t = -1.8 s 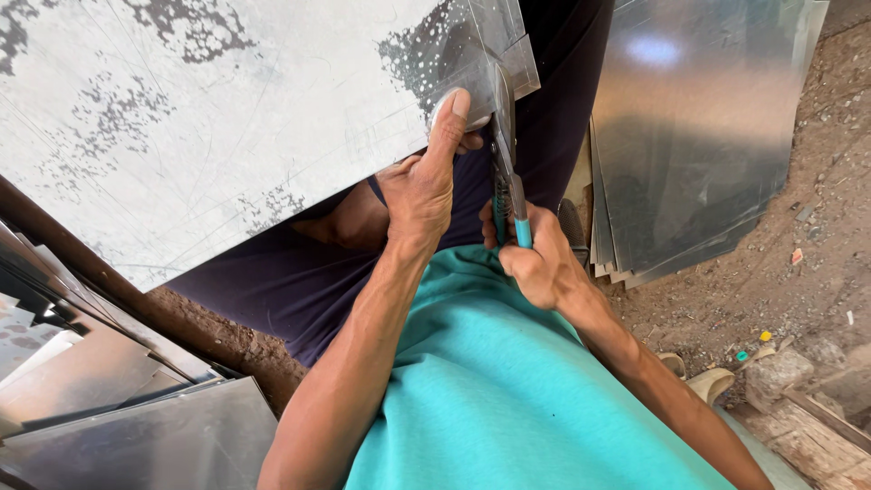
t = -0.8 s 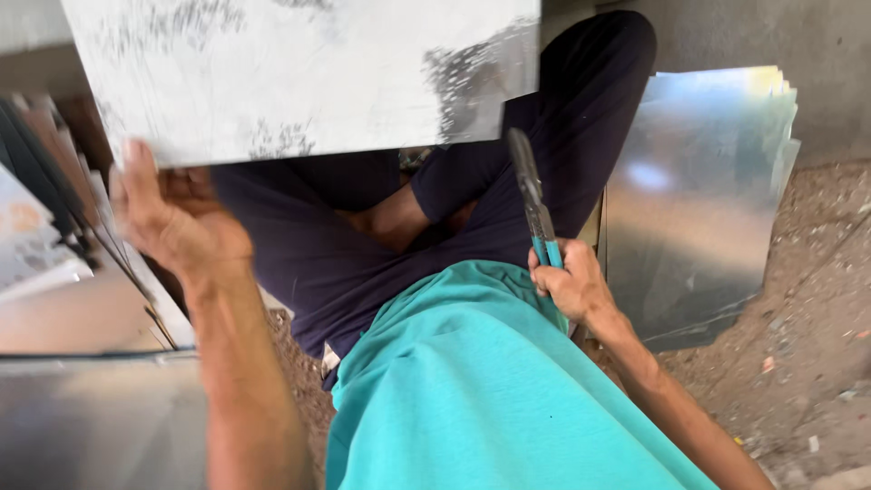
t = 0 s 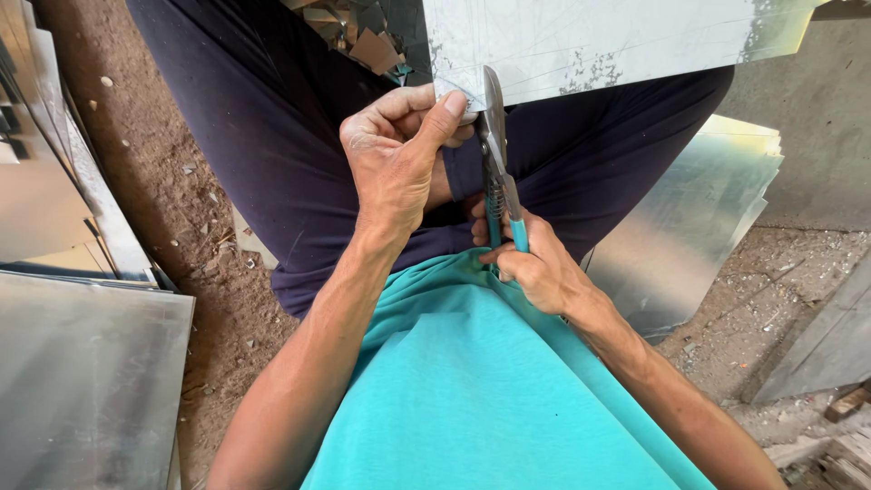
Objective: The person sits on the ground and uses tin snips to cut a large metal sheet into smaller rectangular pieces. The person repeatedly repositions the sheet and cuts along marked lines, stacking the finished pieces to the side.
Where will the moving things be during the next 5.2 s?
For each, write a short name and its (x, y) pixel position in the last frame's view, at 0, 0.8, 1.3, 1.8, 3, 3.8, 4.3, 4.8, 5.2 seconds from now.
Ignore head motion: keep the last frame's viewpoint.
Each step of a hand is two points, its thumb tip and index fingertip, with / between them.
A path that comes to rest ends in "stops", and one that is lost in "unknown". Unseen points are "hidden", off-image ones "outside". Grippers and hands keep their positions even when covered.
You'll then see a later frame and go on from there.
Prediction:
teal-handled tin snips: (499, 174) (503, 174) (569, 203) (572, 169) (558, 177) (506, 177) (448, 162) (457, 155) (511, 190)
white-mottled metal sheet: (606, 38) (608, 49) outside outside outside outside (572, 1) (571, 4) (511, 5)
left hand: (452, 105)/(452, 97) (457, 42)/(449, 76) (531, 63)/(533, 76) (590, 91)/(582, 82) (591, 56)/(543, 30) (393, 74)/(396, 76) (382, 98)/(385, 89) (388, 78)/(388, 78) (395, 30)/(407, 25)
right hand: (504, 265)/(475, 221) (504, 244)/(501, 250) (550, 277)/(526, 242) (540, 242)/(528, 193) (556, 231)/(553, 224) (508, 261)/(495, 253) (461, 257)/(430, 211) (467, 238)/(461, 234) (536, 257)/(512, 236)

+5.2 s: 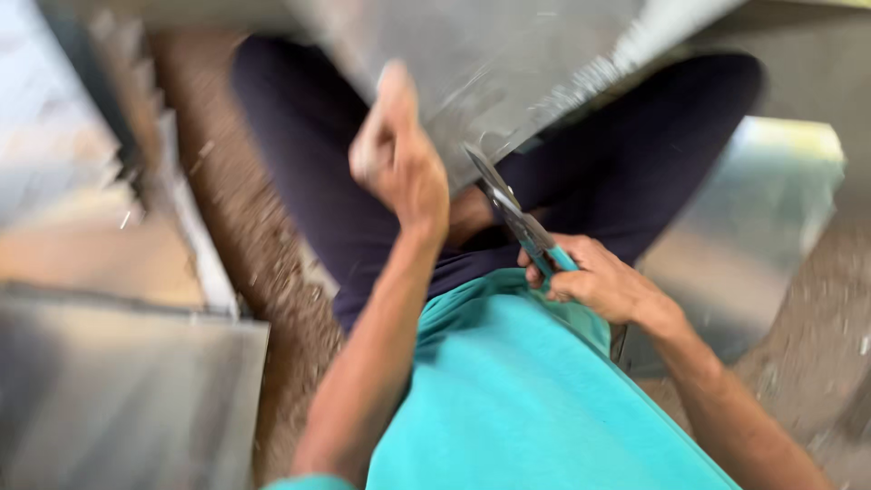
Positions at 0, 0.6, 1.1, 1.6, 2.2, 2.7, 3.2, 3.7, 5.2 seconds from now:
teal-handled tin snips: (520, 220) (592, 193) (590, 188) (597, 206) (503, 203) (495, 185) (526, 204) (584, 192) (543, 208)
white-mottled metal sheet: (497, 61) (422, 56) (414, 64) (382, 43) (584, 52) (586, 73) (600, 79) (390, 39) outside
left hand: (396, 95)/(408, 88) (596, 125)/(591, 120) (591, 123)/(586, 119) (555, 137)/(542, 121) (433, 132)/(436, 126) (442, 137)/(446, 133) (447, 28)/(449, 57) (592, 108)/(589, 106) (530, 138)/(521, 123)
right hand: (549, 283)/(525, 264) (568, 264)/(551, 225) (565, 251)/(557, 250) (583, 259)/(577, 254) (516, 285)/(487, 251) (505, 265)/(487, 247) (542, 276)/(530, 264) (561, 262)/(542, 225) (534, 269)/(527, 259)

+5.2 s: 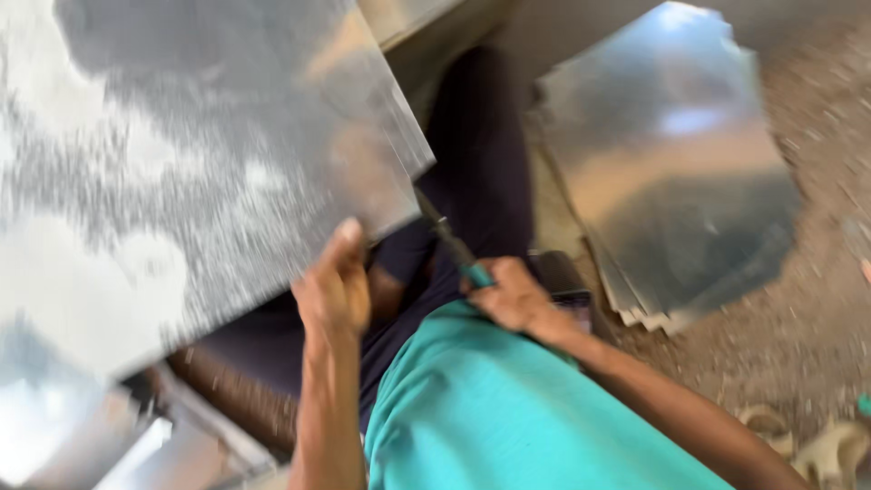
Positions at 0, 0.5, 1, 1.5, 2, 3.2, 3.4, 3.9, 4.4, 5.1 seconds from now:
teal-handled tin snips: (452, 242) (467, 230) (510, 271) (466, 240) (373, 272) (336, 259) (378, 251) (412, 207) (410, 198) (413, 215)
white-mottled metal sheet: (177, 163) (651, 149) (603, 106) stops
shiny grey metal sheet: hidden (317, 32) (317, 32) (244, 82) (122, 192) (121, 239) (108, 232) (157, 198) (158, 207) (110, 268)
left hand: (360, 231)/(353, 221) (629, 222)/(610, 203) (557, 163)/(563, 147) (221, 237)/(170, 233) (216, 298)/(219, 289) (131, 231)/(180, 251) (179, 238)/(233, 255) (346, 171)/(349, 166) (345, 175)/(348, 171) (129, 318)/(132, 312)
right hand: (478, 297)/(471, 291) (468, 287)/(458, 280) (496, 277)/(481, 270) (469, 291)/(459, 289) (419, 326)/(405, 310) (381, 308)/(382, 303) (415, 294)/(397, 278) (428, 272)/(407, 246) (429, 265)/(426, 266) (449, 265)/(449, 267)

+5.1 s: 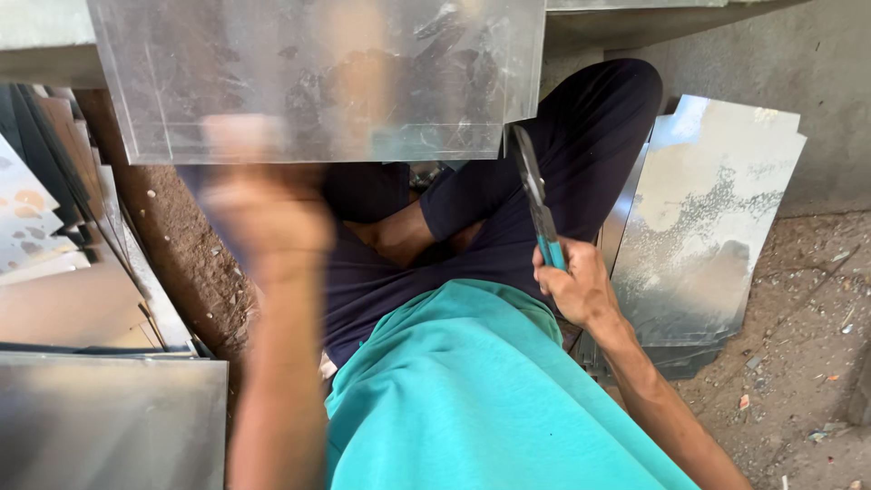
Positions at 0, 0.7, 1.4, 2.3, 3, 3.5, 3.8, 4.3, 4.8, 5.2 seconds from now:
teal-handled tin snips: (538, 204) (457, 202) (469, 200) (560, 191) (559, 206) (541, 220) (501, 227) (463, 211) (468, 207) (501, 221)
shiny grey metal sheet: (320, 71) (501, 74) (504, 77) (385, 67) (350, 61) (288, 56) (471, 61) (543, 72) (521, 85) (411, 92)
left hand: (242, 127)/(249, 123) (391, 158)/(395, 151) (353, 62)/(357, 111) (550, 133)/(545, 132) (544, 118)/(530, 119) (210, 130)/(216, 135) (308, 138)/(322, 142) (397, 173)/(402, 167) (385, 156)/(388, 162) (358, 132)/(384, 173)
right hand: (543, 268)/(539, 269) (477, 283)/(450, 251) (489, 267)/(486, 262) (539, 264)/(524, 225) (573, 259)/(570, 252) (551, 273)/(548, 266) (511, 289)/(510, 286) (488, 293)/(458, 258) (485, 276)/(481, 274) (543, 283)/(513, 263)

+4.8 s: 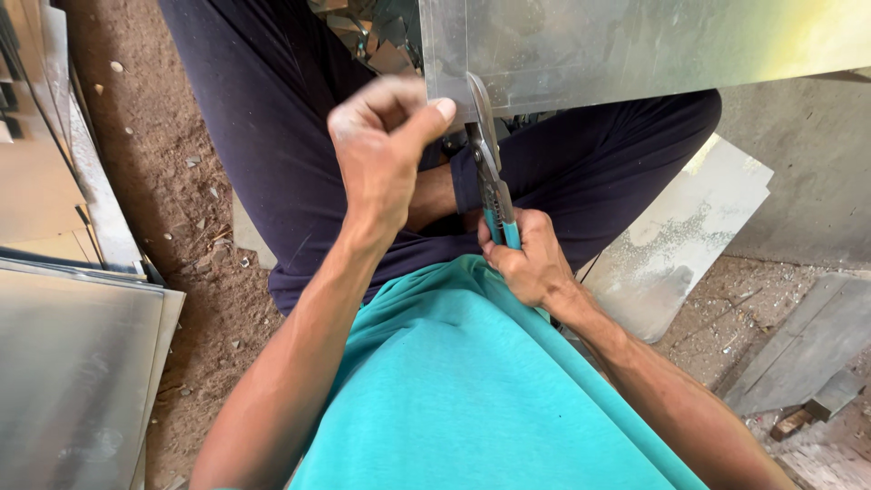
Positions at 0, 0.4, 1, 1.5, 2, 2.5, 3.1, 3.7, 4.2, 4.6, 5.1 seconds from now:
teal-handled tin snips: (490, 170) (512, 196) (575, 169) (568, 162) (576, 180) (516, 182) (494, 161) (495, 169) (583, 197) (595, 185) (550, 208)
shiny grey metal sheet: (633, 48) (463, 18) (404, 1) (382, 20) outside (575, 22) (599, 47) (599, 56) outside outside outside
left hand: (444, 80)/(440, 89) (405, 42)/(417, 103) (582, 102)/(578, 94) (576, 96)/(572, 90) (551, 101)/(534, 78) (408, 78)/(408, 70) (445, 92)/(444, 81) outside/(429, 16) (616, 119)/(611, 116) (621, 122)/(615, 114) (589, 118)/(571, 107)
right hand: (488, 248)/(483, 245) (538, 270)/(511, 242) (543, 238)/(533, 196) (534, 223)/(526, 222) (556, 240)/(552, 232) (518, 274)/(494, 239) (496, 249)/(472, 217) (513, 247)/(498, 239) (549, 260)/(535, 226) (567, 251)/(553, 226) (570, 259)/(570, 255)

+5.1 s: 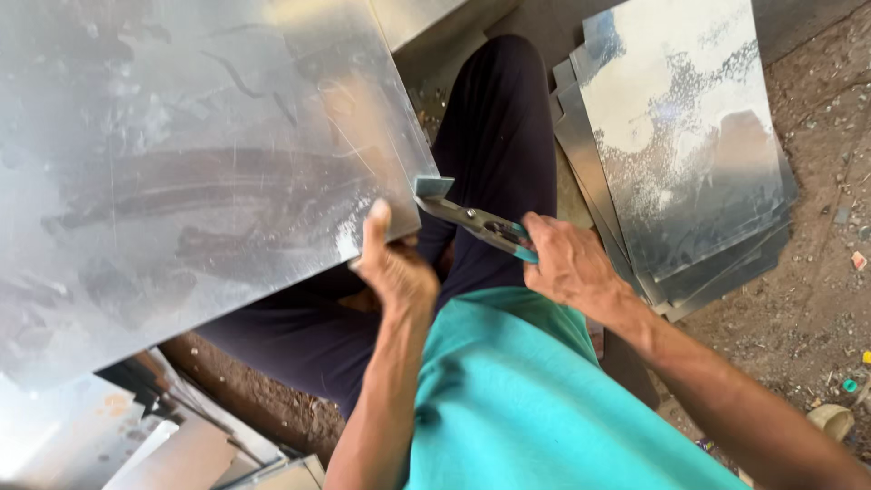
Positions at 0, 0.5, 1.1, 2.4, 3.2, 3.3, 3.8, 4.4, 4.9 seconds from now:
teal-handled tin snips: (483, 226) (466, 237) (487, 200) (440, 226) (312, 259) (316, 258) (333, 251) (427, 204) (421, 185)
shiny grey metal sheet: (184, 157) (159, 139) (663, 84) (635, 100) stops
shiny grey metal sheet: hidden hidden outside (194, 54) (190, 131) (194, 136) (241, 125) (184, 183) (190, 185)
left hand: (387, 198)/(384, 187) (291, 236)/(291, 225) (655, 190)/(631, 196) (101, 273)/(143, 274) (202, 280)/(212, 266) (200, 279)/(209, 265) (107, 217)/(167, 250) (336, 146)/(349, 140) (347, 143)/(357, 133)
right hand: (537, 251)/(539, 244) (501, 283)/(494, 273) (496, 274)/(492, 274) (476, 279)/(466, 273) (363, 323)/(336, 291) (366, 321)/(342, 294) (374, 301)/(377, 301) (446, 282)/(416, 251) (439, 265)/(418, 241)

